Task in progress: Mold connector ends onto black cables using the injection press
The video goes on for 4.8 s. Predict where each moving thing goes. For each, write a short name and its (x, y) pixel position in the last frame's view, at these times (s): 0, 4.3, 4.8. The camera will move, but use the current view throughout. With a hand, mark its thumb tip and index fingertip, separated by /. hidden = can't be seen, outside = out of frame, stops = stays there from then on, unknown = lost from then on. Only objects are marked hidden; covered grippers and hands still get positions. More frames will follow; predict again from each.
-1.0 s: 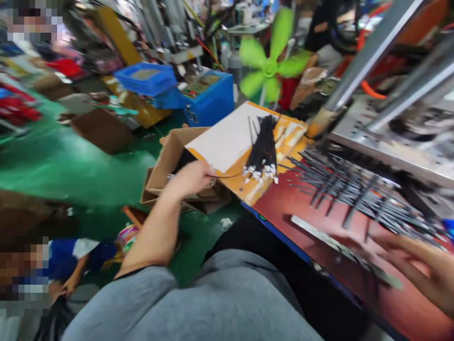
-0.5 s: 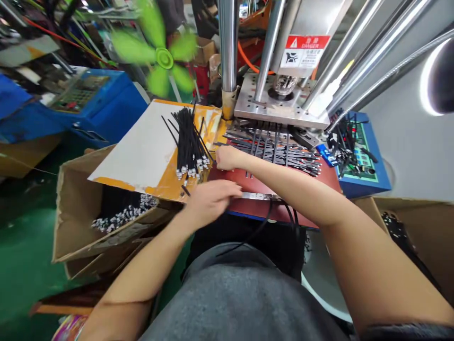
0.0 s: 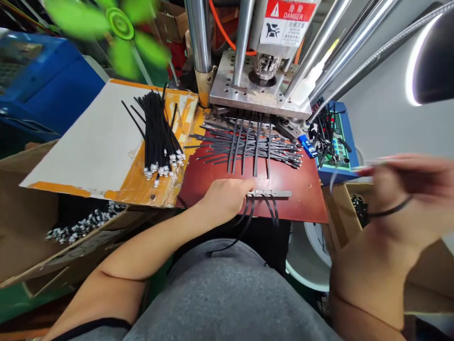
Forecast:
slotted metal jig bar: (259, 193) (245, 194) (250, 192)
black cable with white connector: (238, 237) (227, 214) (227, 214)
black cable with white connector: (387, 210) (276, 216) (279, 213)
left hand: (242, 193)/(248, 195) (161, 114)/(147, 121) unknown
right hand: (368, 171)/(369, 156) (279, 201)/(274, 192) unknown

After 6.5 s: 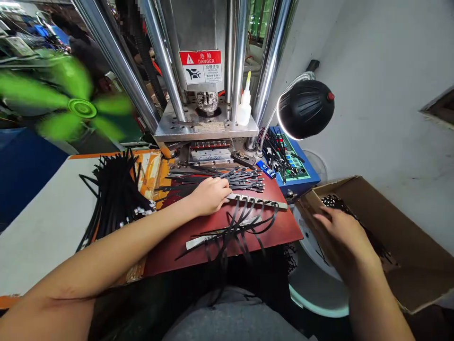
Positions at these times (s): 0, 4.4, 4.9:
slotted metal jig bar: (255, 201) (268, 202) (268, 202)
left hand: (228, 198)/(230, 195) (178, 269)/(177, 262) (177, 277)/(179, 266)

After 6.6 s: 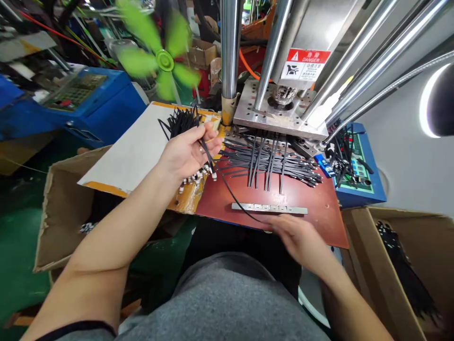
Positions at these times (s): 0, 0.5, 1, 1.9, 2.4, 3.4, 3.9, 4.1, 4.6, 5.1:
slotted metal jig bar: (270, 208) (267, 205) (264, 207) (266, 206) (256, 205) (255, 205) (251, 204) (250, 202) (261, 204) (259, 198)
black cable with white connector: (231, 194) (297, 231) (286, 231) (269, 232) stops
black cable with white connector: hidden (210, 199) (190, 195) (244, 229) (248, 229) (241, 233) stops
black cable with white connector: hidden hidden hidden hidden hidden hidden (290, 222) (283, 225) (301, 229) (284, 230)
left hand: (202, 126)/(210, 125) (187, 230)/(193, 223) (204, 174)/(207, 168) (249, 206)/(256, 210) (248, 208)/(255, 210) (215, 169)/(227, 167) (215, 221)/(231, 215) unknown
right hand: (280, 224)/(269, 222) (297, 218)/(287, 215) (285, 212)/(275, 216) (284, 208)/(276, 203) (200, 160)/(212, 161) unknown

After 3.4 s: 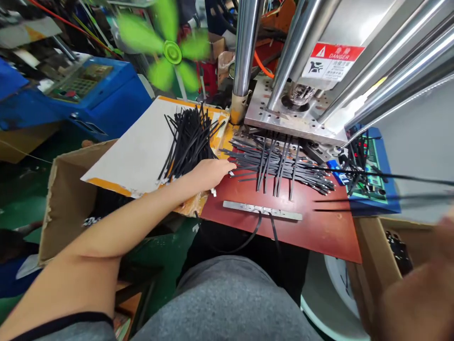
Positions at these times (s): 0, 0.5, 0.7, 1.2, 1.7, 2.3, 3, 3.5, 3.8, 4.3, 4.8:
slotted metal jig bar: hidden hidden hidden hidden hidden (282, 122) (282, 122) (290, 142) (296, 156) (308, 185) (323, 195)
slotted metal jig bar: (262, 210) (259, 209) (258, 208) (270, 211) (270, 207) (262, 208) (272, 207) stops
black cable with white connector: hidden (302, 234) (295, 237) (314, 243) (302, 248) (298, 243) (307, 232) (307, 232) (307, 232) (307, 232) hidden
black cable with white connector: hidden hidden hidden (244, 222) (241, 225) (238, 229) (256, 226) (256, 226) (256, 226) (256, 226) hidden
left hand: (222, 171)/(234, 168) (222, 229)/(240, 224) unknown

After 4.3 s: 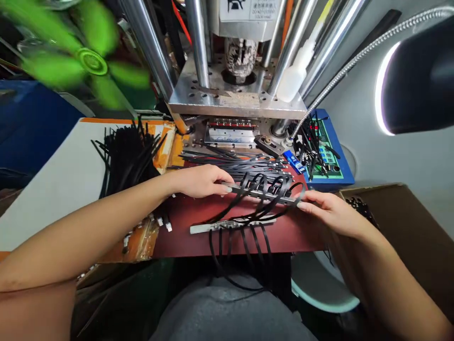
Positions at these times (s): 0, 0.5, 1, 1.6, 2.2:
slotted metal jig bar: (261, 194) (273, 202) (261, 200) (262, 200) (253, 197)
black cable with molded end: hidden (295, 213) (284, 201) (356, 235) hidden
left hand: (227, 190)/(233, 194) (244, 192)/(248, 195) (238, 190)/(246, 189) (230, 195)/(234, 190) (274, 209)/(267, 230)
right hand: (298, 206)/(291, 205) (271, 190)/(267, 188) (289, 191)/(284, 190) (365, 217)/(363, 221) (268, 201)/(253, 190)

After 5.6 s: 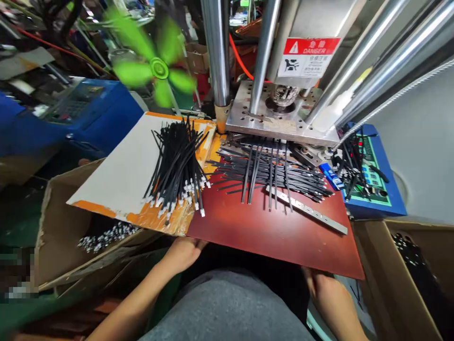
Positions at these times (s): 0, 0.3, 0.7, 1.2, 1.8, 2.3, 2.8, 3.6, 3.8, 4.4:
slotted metal jig bar: (306, 210) (300, 206) (260, 224) (253, 228) (253, 228) (253, 228) (266, 224) (256, 223) (257, 223) (260, 223)
black cable with white connector: hidden hidden hidden (143, 202) (150, 226) (235, 243) (258, 254) (244, 254) stops
small bunch of black cables: hidden hidden hidden hidden (198, 169) (304, 203) (317, 287) (281, 264) (281, 265) (296, 267)
left hand: (205, 243)/(208, 245) (204, 227)/(208, 222) (199, 204)/(197, 192) (86, 237)/(99, 227) (135, 208)/(155, 210) (215, 203)/(228, 206) (244, 224)/(254, 226) (236, 223)/(245, 230) stops

